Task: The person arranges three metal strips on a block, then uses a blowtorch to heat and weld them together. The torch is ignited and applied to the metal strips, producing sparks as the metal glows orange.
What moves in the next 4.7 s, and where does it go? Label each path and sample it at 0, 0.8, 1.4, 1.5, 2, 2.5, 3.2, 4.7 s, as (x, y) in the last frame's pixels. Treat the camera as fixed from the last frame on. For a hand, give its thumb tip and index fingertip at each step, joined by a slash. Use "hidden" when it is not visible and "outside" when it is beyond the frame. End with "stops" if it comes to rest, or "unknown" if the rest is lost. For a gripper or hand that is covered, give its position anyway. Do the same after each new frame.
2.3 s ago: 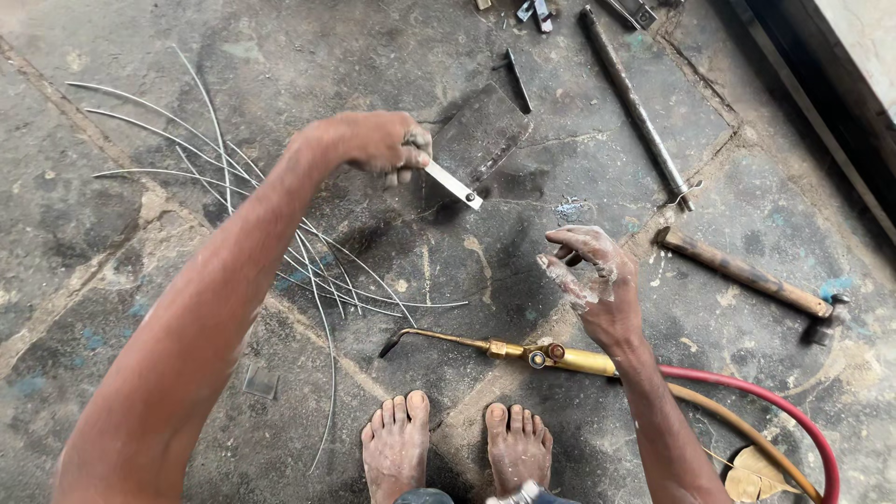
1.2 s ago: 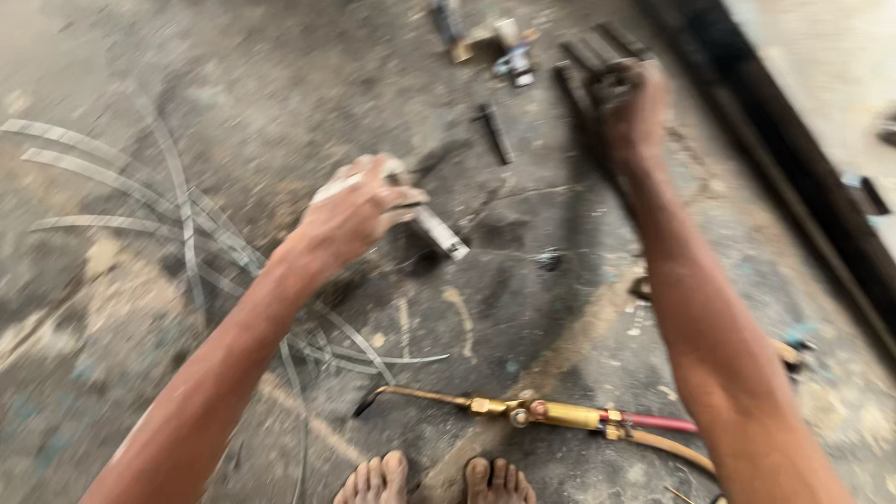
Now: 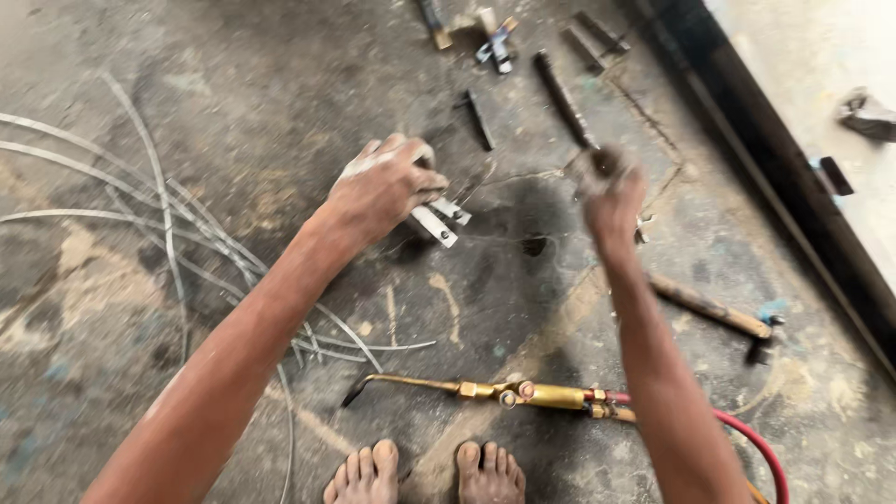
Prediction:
flat metal strip with stud: (584, 49) (511, 173) (455, 190) stops
flat metal strip with stud: (603, 32) (603, 32) (603, 32) (603, 32) (606, 20) (472, 169) (460, 166) (468, 168)
left hand: (466, 193)/(467, 183) (464, 171)/(469, 166) (476, 177)/(479, 167) (475, 177)/(482, 166) (470, 170)/(474, 165) (444, 184)/(444, 166) (451, 184)/(449, 160) (452, 163)/(442, 145)
right hand: (569, 123)/(567, 123) (535, 185)/(525, 173) (543, 145)/(536, 128) (578, 89)/(578, 70) (610, 1)/outside (500, 178)/(492, 168) (494, 167)/(485, 159) (483, 225)/(486, 227)

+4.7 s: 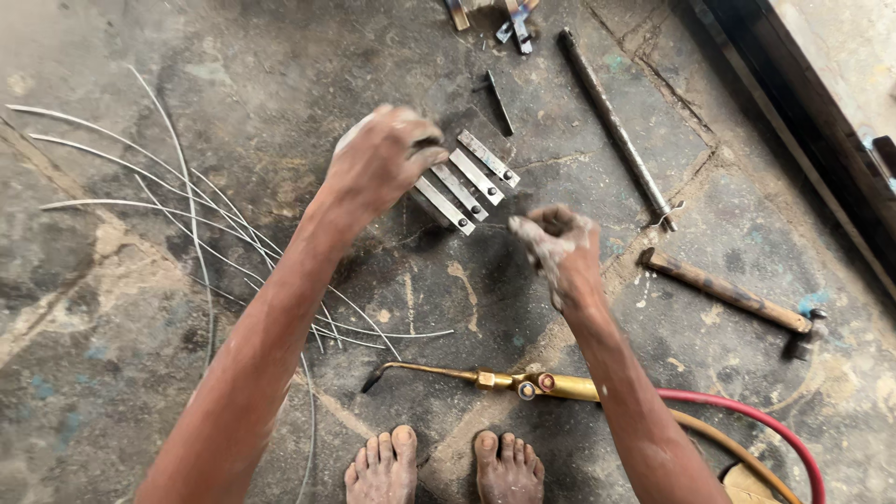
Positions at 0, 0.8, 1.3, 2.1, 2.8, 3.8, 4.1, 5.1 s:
brass gas welding torch: (491, 379) (491, 379) (491, 379) (491, 379) (491, 379) (488, 365) (486, 372) (480, 330)
long steel tube spark lighter: (617, 127) (617, 127) (617, 127) (617, 127) (614, 124) (441, 484) (428, 460) (440, 419)
right hand: (508, 215)/(512, 216) (498, 302)/(494, 281) (445, 357)/(440, 333) outside (636, 208)/(626, 189) (546, 379)/(531, 340) (507, 381)/(493, 353) (530, 334)/(522, 315)

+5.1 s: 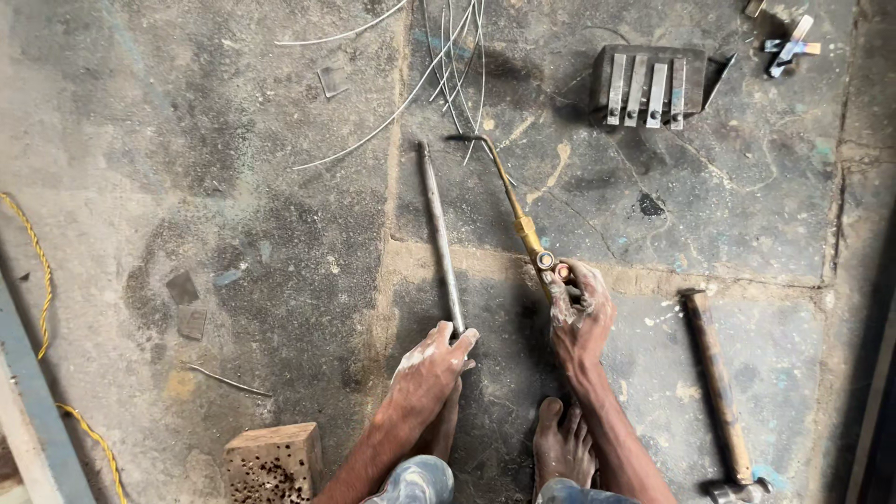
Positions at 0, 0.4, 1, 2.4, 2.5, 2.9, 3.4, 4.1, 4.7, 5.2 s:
brass gas welding torch: (528, 231) (515, 231) (516, 230) (521, 230) (521, 229) (532, 231) (509, 236) (508, 237) (555, 235) (621, 273)
long steel tube spark lighter: (442, 245) (443, 244) (443, 242) (447, 244) (447, 242) (444, 243) (384, 233) (379, 234) (413, 265) (376, 266)
left hand: (467, 360)/(471, 332) (470, 360)/(471, 331) (472, 355)/(470, 327) (461, 356)/(459, 350) (460, 357)/(461, 345) (482, 358)/(477, 331) (336, 324)/(351, 287) (333, 314)/(348, 287) (418, 374)/(410, 352) (632, 363)/(644, 307)
right hand: (553, 274)/(563, 256) (544, 273)/(552, 255) (544, 273)/(552, 254) (551, 277)/(559, 260) (550, 276)/(559, 259) (562, 285)/(570, 263) (538, 283)/(546, 265) (536, 284)/(545, 265) (583, 290)/(591, 270) (646, 347)/(669, 324)

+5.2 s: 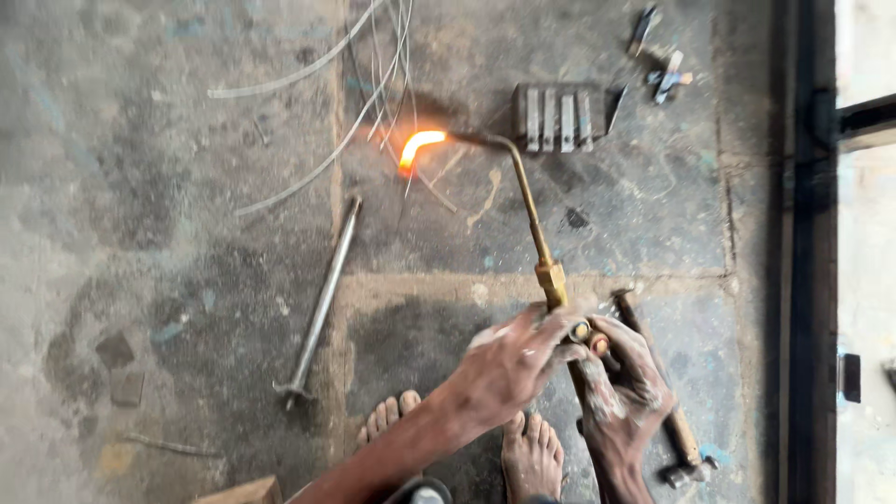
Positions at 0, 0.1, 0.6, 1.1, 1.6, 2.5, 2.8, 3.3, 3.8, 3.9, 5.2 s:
brass gas welding torch: (552, 281) (565, 280) (579, 281) (583, 281) (581, 280) (582, 279) (583, 277) (584, 274) (583, 275) stops
left hand: (571, 362)/(575, 310) (592, 352)/(600, 306) (592, 347)/(612, 310) (597, 349)/(613, 308) (595, 348)/(616, 311) (592, 350)/(619, 310) (593, 345)/(621, 308) (597, 347)/(618, 307) (596, 347)/(619, 307) (596, 344)/(619, 306) (581, 347)/(605, 306)
right hand: (583, 347)/(600, 323) (592, 352)/(612, 325) (595, 351)/(620, 324) (604, 350)/(623, 324) (603, 350)/(627, 331) (608, 352)/(633, 334) (607, 351)/(631, 329) (607, 350)/(632, 326) (608, 348)/(629, 327) (609, 349)/(630, 325) (580, 352)/(578, 363)

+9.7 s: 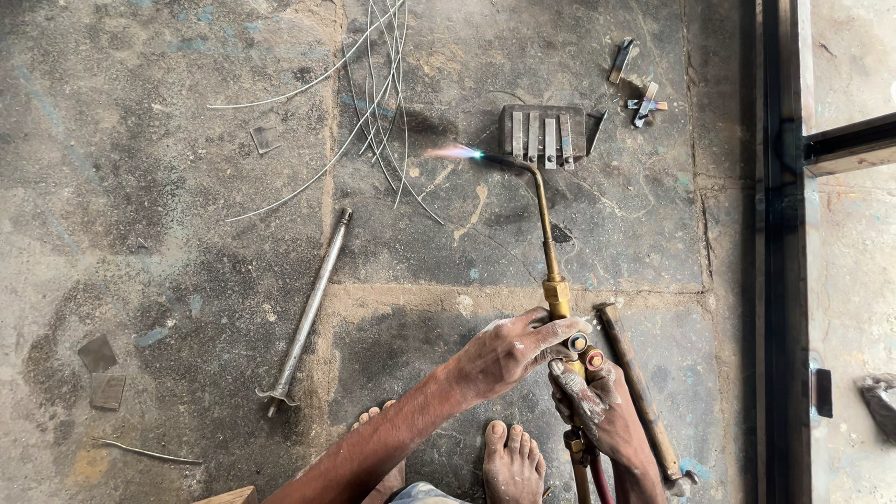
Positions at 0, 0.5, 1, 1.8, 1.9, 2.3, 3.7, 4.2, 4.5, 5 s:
left hand: (562, 360)/(583, 320) (565, 362)/(584, 321) (576, 371)/(591, 318) stops
right hand: (558, 367)/(557, 377) (562, 371)/(562, 376) (624, 354)/(560, 366) (623, 360)/(569, 370) (623, 359)/(569, 369) (627, 352)/(569, 370) (627, 353)/(573, 369) (624, 353)/(574, 372) (622, 353)/(575, 372) (631, 350)/(573, 373)

